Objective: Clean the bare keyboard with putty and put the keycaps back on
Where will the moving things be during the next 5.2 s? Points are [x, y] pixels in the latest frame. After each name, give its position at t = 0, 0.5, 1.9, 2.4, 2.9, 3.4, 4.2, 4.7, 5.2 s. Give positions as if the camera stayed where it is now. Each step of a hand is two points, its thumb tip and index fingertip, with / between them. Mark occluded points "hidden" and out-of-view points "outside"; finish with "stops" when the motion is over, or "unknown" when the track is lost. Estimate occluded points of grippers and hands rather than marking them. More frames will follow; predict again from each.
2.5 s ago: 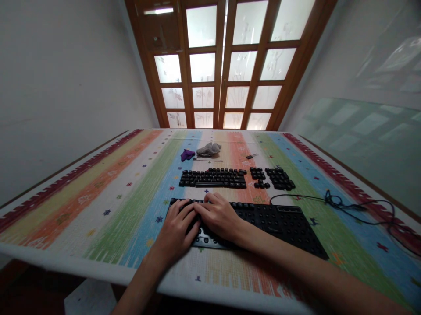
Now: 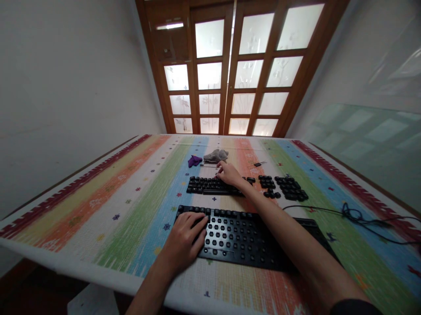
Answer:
black keycap: [218, 172] [219, 196] [212, 215] hidden hidden hidden hidden [213, 217] [213, 217]
right hand: [219, 174]/[216, 169] [222, 199]/[220, 195] [216, 218]/[212, 220] [216, 217]/[212, 220] [218, 218]/[212, 222] [216, 219]/[212, 224] [218, 222]/[214, 223] [226, 182]/[222, 183] [224, 175]/[222, 177]

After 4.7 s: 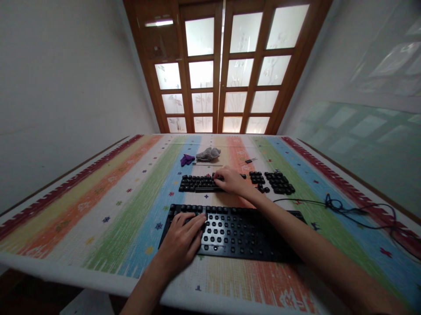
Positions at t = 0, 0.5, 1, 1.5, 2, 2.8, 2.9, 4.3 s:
black keycap: [214, 175] [214, 175] [213, 172] [211, 214] [209, 216] hidden hidden hidden
left hand: [199, 231]/[209, 217] [199, 232]/[208, 218] [198, 232]/[208, 218] [199, 230]/[207, 221] [204, 228]/[210, 221] [206, 231]/[215, 219] [206, 231]/[214, 218] [209, 234]/[217, 225]
right hand: [217, 180]/[214, 181] [216, 173]/[214, 175] [214, 174]/[212, 173] [215, 216]/[212, 215] [212, 216]/[211, 217] [206, 227]/[206, 224] [205, 229]/[205, 225] [218, 172]/[214, 173]

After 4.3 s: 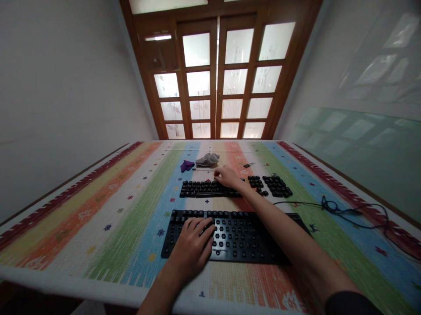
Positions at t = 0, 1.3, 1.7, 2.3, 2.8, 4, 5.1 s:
black keycap: [216, 179] [217, 221] [216, 221] hidden hidden hidden hidden
black keycap: hidden [224, 180] [224, 180] [224, 180] [224, 180] [220, 175] [223, 219]
right hand: [218, 177]/[214, 178] [218, 222]/[217, 224] [218, 223]/[216, 226] [218, 228]/[218, 230] [220, 234]/[222, 233] [220, 175]/[218, 175] [225, 222]/[221, 221]

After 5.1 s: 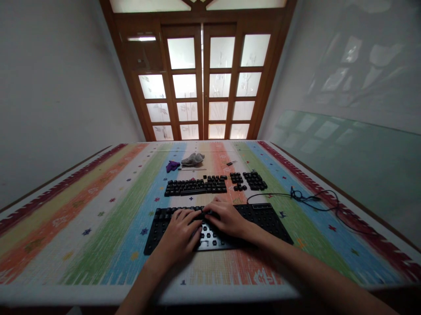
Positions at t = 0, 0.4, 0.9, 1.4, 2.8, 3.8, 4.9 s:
right hand: [207, 216]/[203, 215] [206, 215]/[204, 216] [208, 216]/[205, 218] [208, 214]/[208, 221] [211, 175]/[208, 175] [205, 176]/[202, 175] [211, 174]/[208, 175]

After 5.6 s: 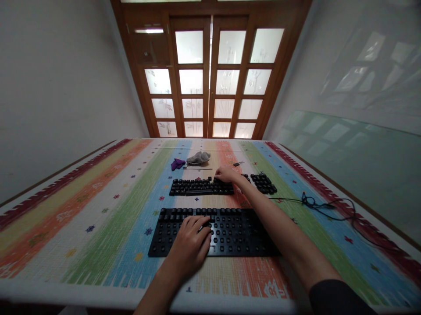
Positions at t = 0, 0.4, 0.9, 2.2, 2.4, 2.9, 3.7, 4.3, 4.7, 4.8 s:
black keycap: [215, 179] [215, 176] [219, 215] hidden hidden hidden hidden hidden hidden hidden
black keycap: hidden hidden [221, 178] [221, 178] [221, 178] [221, 178] [220, 176] [219, 176] [224, 214] [224, 218]
left hand: [208, 235]/[213, 233] [208, 235]/[214, 232] [211, 236]/[217, 232] [217, 230]/[222, 221] [217, 231]/[222, 220] [217, 232]/[221, 220] [218, 236]/[224, 225] [218, 237]/[225, 228] stops
right hand: [213, 179]/[213, 175] [215, 175]/[215, 176] [220, 218]/[219, 219] [221, 215]/[218, 219] [220, 214]/[219, 219] [215, 215]/[217, 210] [223, 175]/[218, 178] [222, 177]/[219, 175] [227, 216]/[226, 213] [228, 220]/[227, 218]

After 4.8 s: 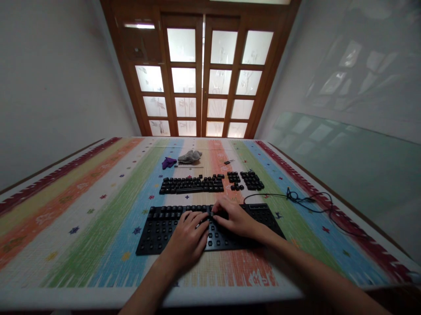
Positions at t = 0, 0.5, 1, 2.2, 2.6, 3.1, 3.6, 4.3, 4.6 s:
black keycap: [214, 176] [214, 176] [214, 176] [214, 176] [214, 176] [214, 176] [212, 174] [218, 212] [218, 214]
left hand: [207, 232]/[214, 224] [208, 230]/[215, 225] [210, 232]/[217, 227] [214, 236]/[218, 224] [214, 239]/[217, 227] [214, 239]/[217, 229] [212, 238]/[216, 231] [212, 232]/[215, 233] [216, 231]/[217, 230]
right hand: [216, 216]/[216, 214] [217, 214]/[215, 215] [217, 214]/[213, 213] [215, 224]/[207, 218] [219, 190]/[215, 190] [216, 174]/[214, 176] [213, 175]/[211, 174] [220, 215]/[218, 214] [221, 215]/[218, 214]

